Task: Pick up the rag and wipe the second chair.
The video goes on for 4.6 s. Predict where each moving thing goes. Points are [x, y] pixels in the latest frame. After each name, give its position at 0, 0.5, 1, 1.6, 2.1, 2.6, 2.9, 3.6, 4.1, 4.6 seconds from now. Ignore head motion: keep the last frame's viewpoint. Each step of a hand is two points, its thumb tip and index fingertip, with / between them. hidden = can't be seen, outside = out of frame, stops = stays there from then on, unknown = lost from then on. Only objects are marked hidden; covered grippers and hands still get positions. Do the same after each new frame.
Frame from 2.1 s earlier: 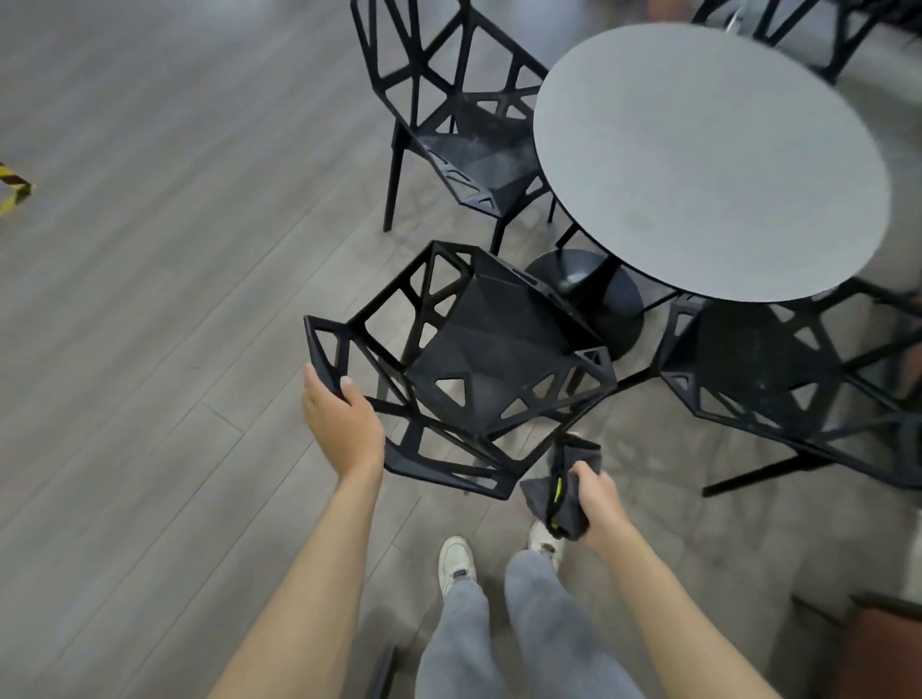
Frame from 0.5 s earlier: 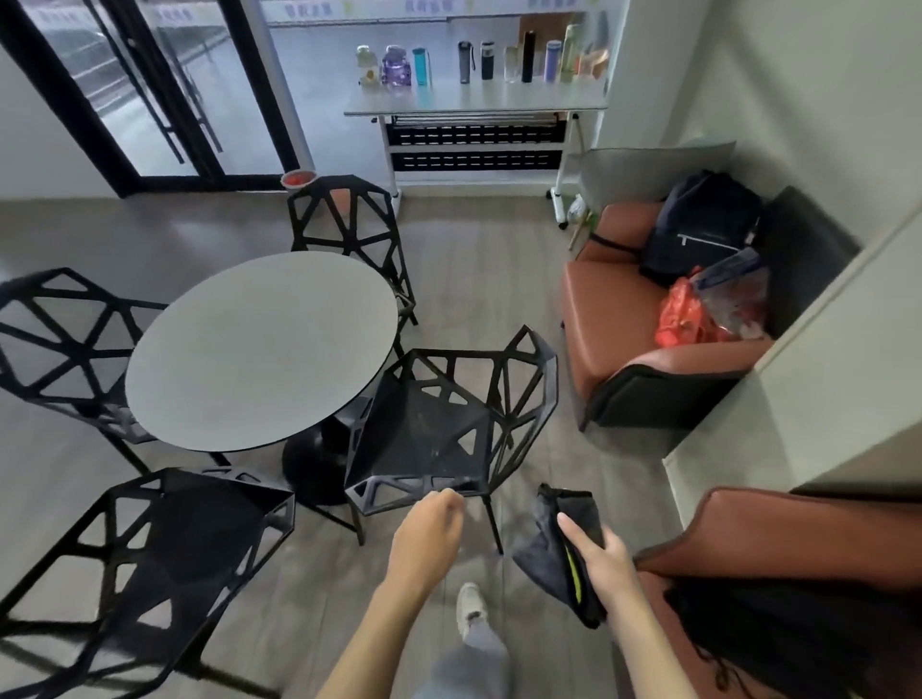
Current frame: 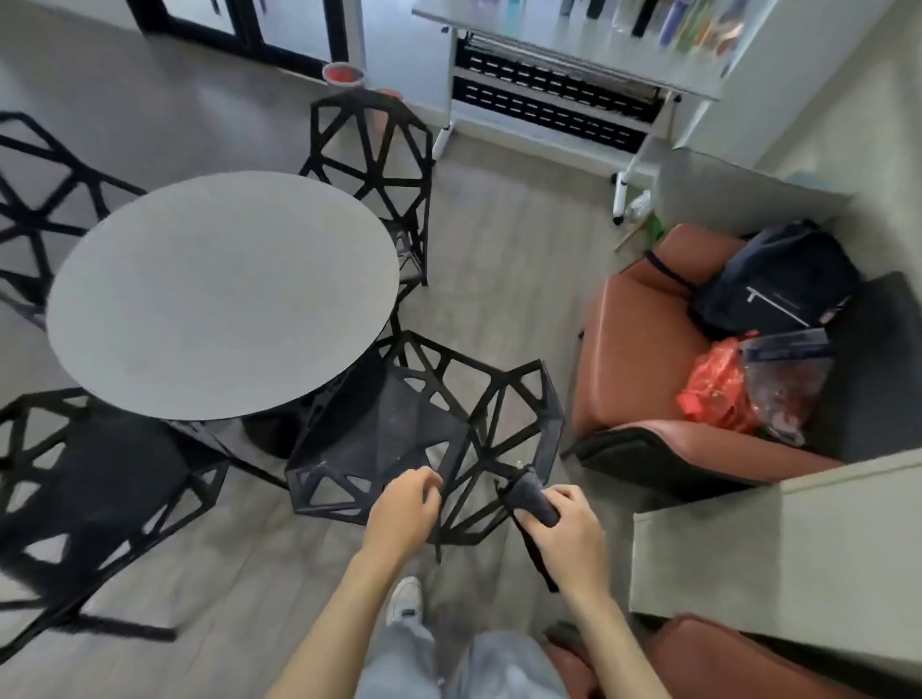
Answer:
dark grey rag: [530, 504] [476, 539] [470, 543] [552, 439] [549, 401] [552, 438] [527, 376] [513, 380] [503, 379] [501, 372]
left hand: [430, 488]/[440, 488] [408, 545]/[416, 536] [428, 601]/[437, 583] [460, 545]/[457, 529] [522, 527]/[503, 513] [510, 492]/[484, 494] [510, 469]/[479, 485] [490, 472]/[483, 496] stops
right hand: [518, 508]/[528, 505] [502, 553]/[477, 542] [494, 572]/[476, 554] [562, 451]/[541, 441] [553, 411]/[533, 403] [560, 446]/[538, 447] [523, 378]/[525, 379] [518, 380]/[501, 383] [508, 382]/[510, 385] [510, 377]/[509, 378]

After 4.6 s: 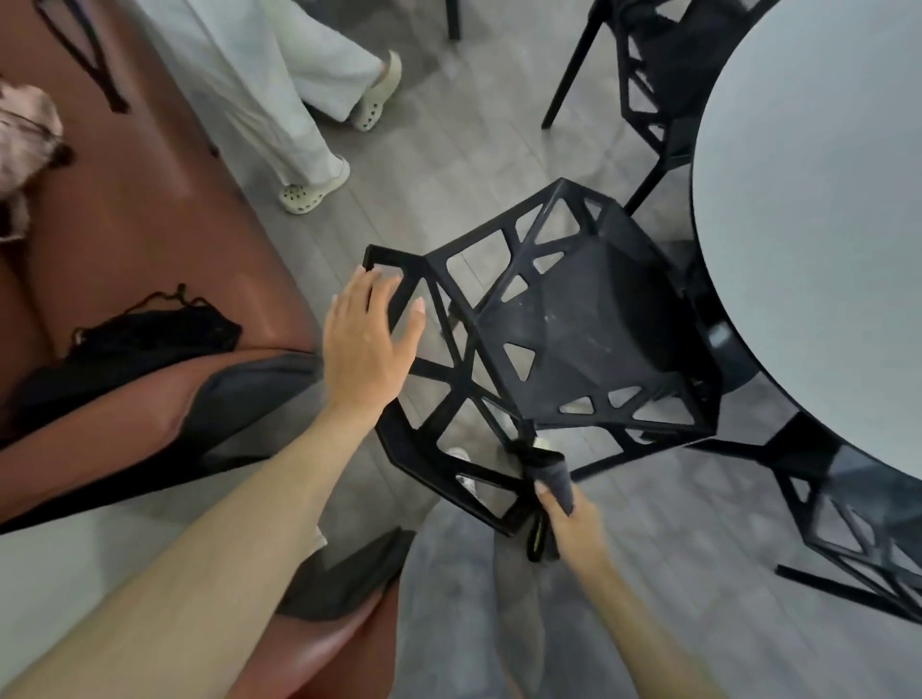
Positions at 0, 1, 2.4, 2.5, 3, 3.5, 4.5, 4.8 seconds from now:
dark grey rag: [547, 483] [455, 478] [463, 379] [469, 369] [440, 424] [445, 361] [409, 345] [404, 309]
left hand: [414, 301]/[395, 282] [412, 300]/[390, 277] [404, 296]/[390, 279] [403, 296]/[390, 280] [391, 292]/[389, 280] [374, 295]/[375, 266] [367, 302]/[369, 263] [369, 301]/[368, 264]
right hand: [529, 488]/[530, 487] [440, 490]/[439, 438] [457, 385]/[460, 380] [460, 375]/[464, 372] [440, 443]/[432, 434] [438, 374]/[442, 366] [398, 361]/[403, 347] [397, 318]/[404, 316]

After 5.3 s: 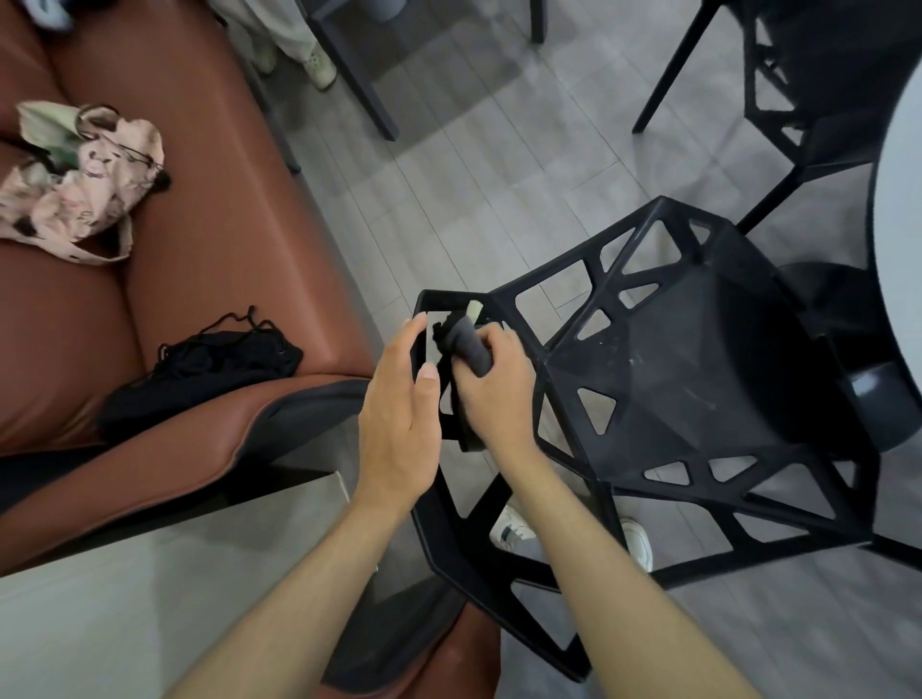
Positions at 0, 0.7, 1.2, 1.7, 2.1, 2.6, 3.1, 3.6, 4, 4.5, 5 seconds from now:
dark grey rag: [465, 346] [502, 312] [523, 354] [524, 377] [518, 377] [521, 409] [533, 419] [578, 541] [562, 479] [577, 495] [596, 513]
right hand: [460, 360]/[465, 354] [498, 313]/[498, 304] [515, 358]/[517, 351] [521, 384]/[525, 381] [520, 392]/[518, 373] [517, 413]/[526, 399] [531, 432]/[538, 420] [581, 563]/[591, 542] [565, 494]/[570, 483] [568, 503]/[578, 498] [611, 522]/[609, 511]

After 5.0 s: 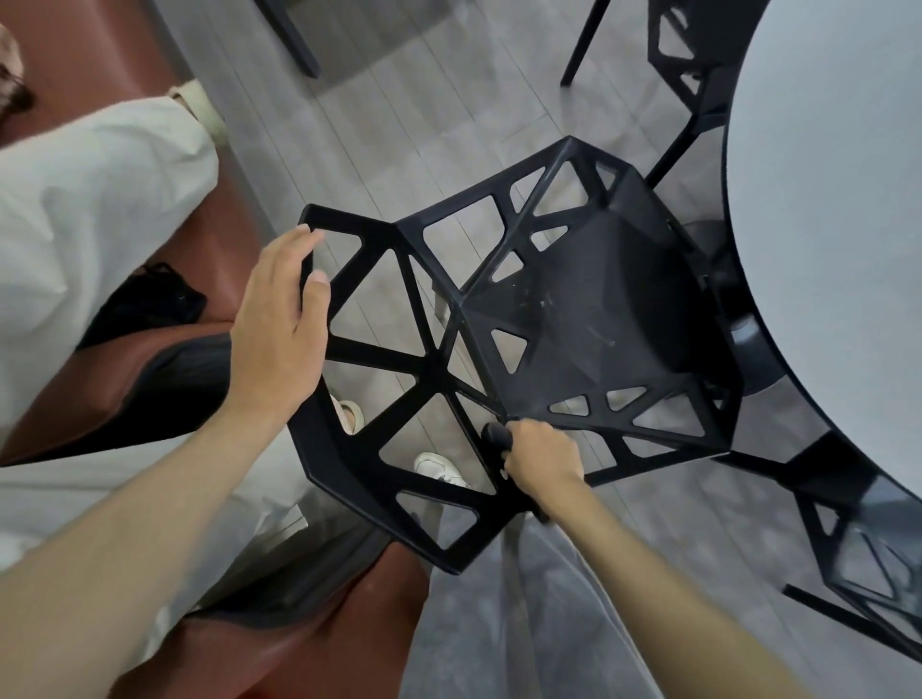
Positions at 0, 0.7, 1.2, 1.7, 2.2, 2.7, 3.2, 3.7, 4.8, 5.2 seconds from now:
dark grey rag: [498, 440] [501, 426] [522, 418] [484, 393] [497, 390] [503, 398] [447, 361] [453, 343] [423, 240] [439, 261]
left hand: [309, 273]/[318, 233] [305, 271]/[315, 235] [306, 273]/[319, 238] [307, 272]/[319, 236] [310, 276]/[322, 238] [313, 274]/[323, 238] [305, 274]/[317, 236] [307, 274]/[321, 239] [335, 194]/[312, 153] [338, 198]/[318, 157]
right hand: [511, 447]/[510, 438] [524, 438]/[509, 425] [527, 431]/[532, 428] [494, 401]/[503, 391] [499, 397]/[505, 392] [508, 409]/[506, 403] [450, 376]/[443, 352] [456, 355]/[449, 342] [427, 248]/[423, 252] [444, 269]/[442, 263]

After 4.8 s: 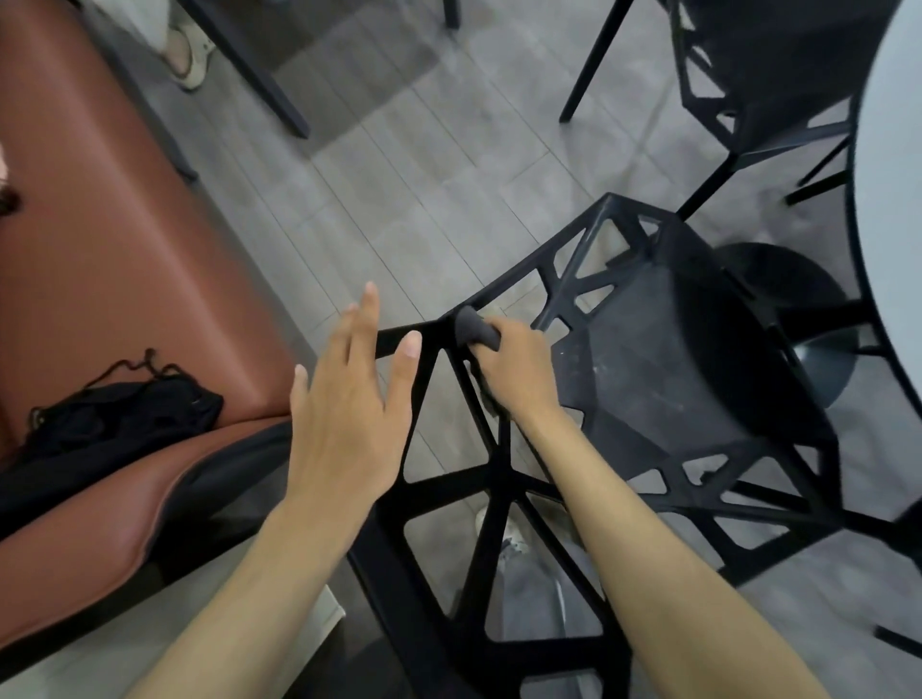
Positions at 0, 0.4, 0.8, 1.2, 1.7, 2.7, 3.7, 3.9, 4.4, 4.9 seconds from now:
dark grey rag: [475, 333] [490, 349] [495, 356] [506, 392] [469, 345] [615, 617] [596, 532] [582, 503] [628, 649] outside
left hand: [407, 334]/[366, 278] [409, 336]/[371, 281] [413, 333]/[377, 280] [407, 329]/[379, 281] [407, 330]/[373, 279] [421, 342]/[363, 272] [523, 561]/[490, 475] [523, 557]/[489, 471] [510, 561]/[492, 484] [498, 568]/[490, 493]
right hand: [481, 341]/[477, 347] [498, 358]/[494, 350] [501, 372]/[495, 354] [510, 399]/[506, 391] [470, 354]/[466, 344] [623, 639]/[620, 627] [616, 540]/[609, 536] [613, 519]/[596, 510] [644, 672]/[653, 659] outside

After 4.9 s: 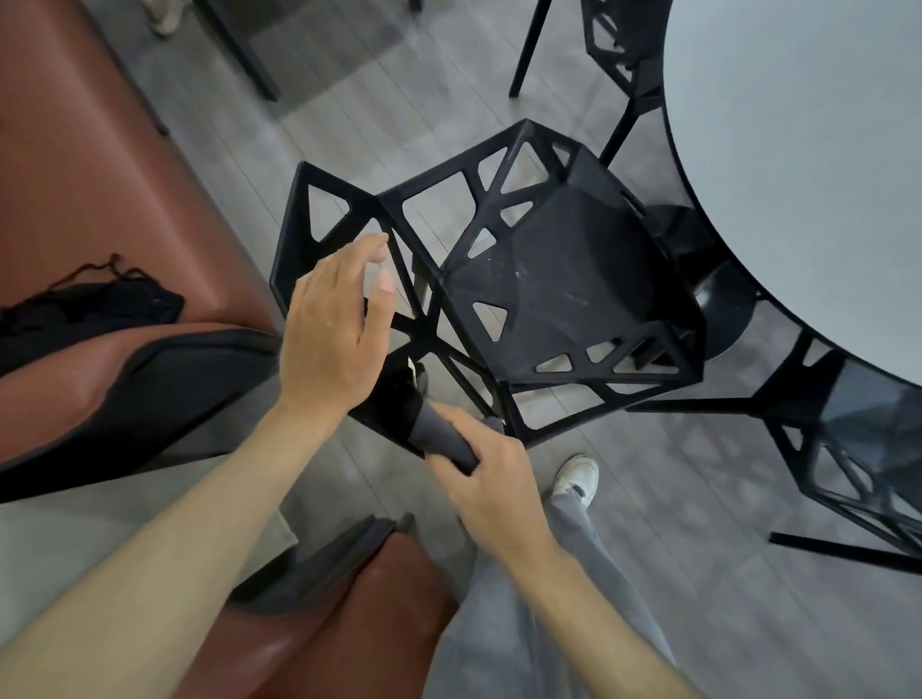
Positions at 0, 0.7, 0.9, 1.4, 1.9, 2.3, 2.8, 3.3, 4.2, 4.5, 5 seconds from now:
dark grey rag: [439, 431] [607, 396] [521, 426] [545, 444] [481, 452] [538, 452] [546, 439] [532, 435] [447, 384] [444, 408] [523, 396]
black geometric lattice chair: [497, 310] [491, 307] [485, 306] [442, 314] stops
left hand: [379, 268]/[384, 247] [403, 276]/[399, 262] [403, 279]/[391, 262] [317, 268]/[315, 250] [430, 408]/[428, 381] [428, 362]/[383, 329] [419, 358]/[362, 354] [438, 371]/[369, 351] [399, 362]/[370, 346] stops
right hand: [438, 457]/[414, 422] [620, 420]/[603, 399] [525, 447]/[514, 430] [550, 468]/[536, 434] [475, 477]/[463, 439] [548, 478]/[528, 438] [545, 451]/[529, 435] [531, 449]/[516, 418] [440, 401]/[436, 384] [452, 419]/[435, 415] [544, 417]/[504, 407]

